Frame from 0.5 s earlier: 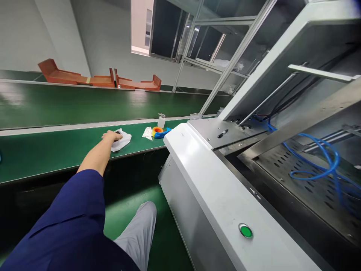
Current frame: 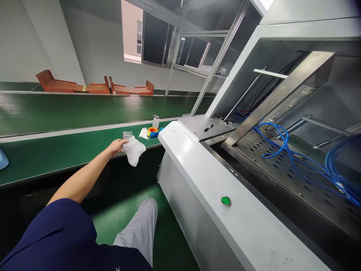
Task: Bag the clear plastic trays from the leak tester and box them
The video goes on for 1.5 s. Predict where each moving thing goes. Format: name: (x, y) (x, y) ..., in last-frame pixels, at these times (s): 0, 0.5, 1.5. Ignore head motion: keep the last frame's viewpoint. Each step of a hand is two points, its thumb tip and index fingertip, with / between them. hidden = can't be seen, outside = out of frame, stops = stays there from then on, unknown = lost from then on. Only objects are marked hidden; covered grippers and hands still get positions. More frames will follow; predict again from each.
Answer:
clear plastic tray: (127, 139) (184, 193) hidden
white translucent bag: (134, 151) (186, 232) hidden
left hand: (130, 141)/(127, 142) (176, 182)/(198, 198) unknown

